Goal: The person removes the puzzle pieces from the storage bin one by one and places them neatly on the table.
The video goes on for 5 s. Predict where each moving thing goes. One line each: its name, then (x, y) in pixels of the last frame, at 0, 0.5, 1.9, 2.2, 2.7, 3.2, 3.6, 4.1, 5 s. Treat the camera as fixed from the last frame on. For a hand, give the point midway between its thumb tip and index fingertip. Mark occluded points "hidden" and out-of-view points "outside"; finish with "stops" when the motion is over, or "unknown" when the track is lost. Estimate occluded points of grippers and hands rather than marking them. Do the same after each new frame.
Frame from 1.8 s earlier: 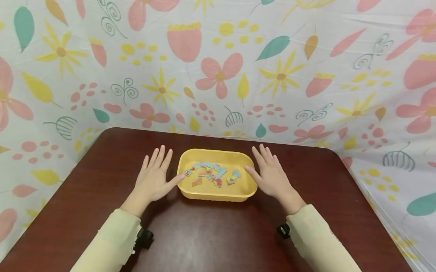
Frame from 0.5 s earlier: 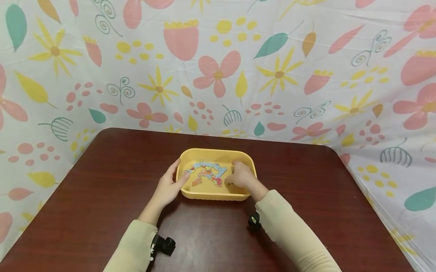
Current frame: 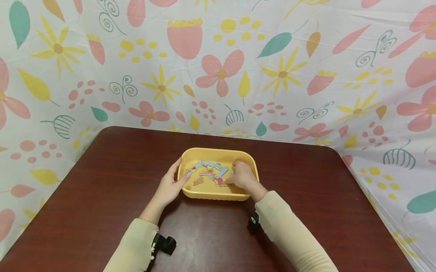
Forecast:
blue and yellow jagged puzzle piece: (228, 181) (229, 182) (248, 173) (258, 170) (267, 168) (270, 169) (269, 174) stops
right hand: (236, 173) (238, 172) (262, 167) (272, 165) (280, 163) (283, 165) (282, 169) (283, 172) (288, 169)

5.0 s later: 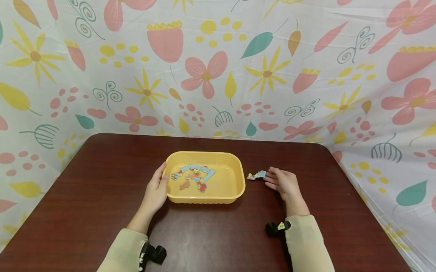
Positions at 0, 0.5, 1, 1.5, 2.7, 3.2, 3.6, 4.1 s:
right hand: (278, 168) (283, 166) (274, 163) (256, 159) (217, 162) (218, 169) (215, 174) (215, 174)

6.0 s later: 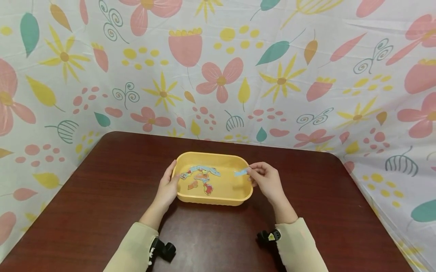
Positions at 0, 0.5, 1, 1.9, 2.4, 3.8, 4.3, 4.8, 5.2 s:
light blue strip puzzle piece: (242, 172) (255, 170) (270, 169) (284, 177) (282, 182) stops
right hand: (255, 168) (268, 167) (284, 165) (298, 173) (297, 177) (300, 175) (301, 175) (294, 171) (282, 167)

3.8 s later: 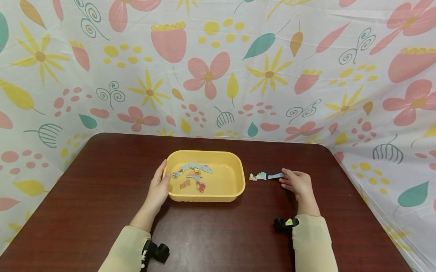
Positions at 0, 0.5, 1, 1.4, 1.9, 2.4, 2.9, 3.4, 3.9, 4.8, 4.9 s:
right hand: (292, 169) (292, 169) (285, 165) (274, 161) (257, 157) (235, 158) (213, 164) (206, 172) (206, 181) stops

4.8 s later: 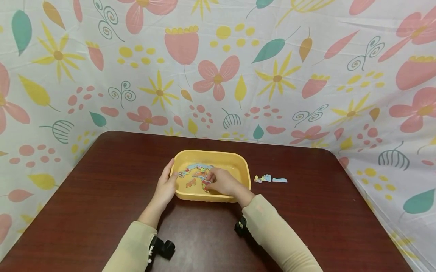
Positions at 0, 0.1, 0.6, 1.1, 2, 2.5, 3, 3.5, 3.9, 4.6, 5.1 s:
red rounded puzzle piece: (207, 186) (207, 185) (210, 180) (216, 174) (249, 166) (271, 162) (285, 164) (295, 169) (295, 176) (291, 179) (290, 178)
right hand: (214, 184) (213, 184) (215, 177) (225, 171) (258, 163) (280, 159) (295, 160) (306, 167) (307, 173) (303, 177) (302, 176)

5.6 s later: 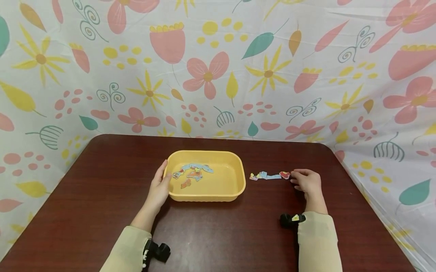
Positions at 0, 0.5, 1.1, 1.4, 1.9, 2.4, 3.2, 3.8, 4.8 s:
thin orange and blue puzzle piece: (193, 175) (193, 175) (193, 175) (193, 175) (193, 175) (193, 175) (193, 175) (193, 175) (202, 169)
right hand: (300, 170) (293, 164) (271, 160) (258, 158) (235, 158) (213, 161) (206, 171) (203, 175) (213, 167)

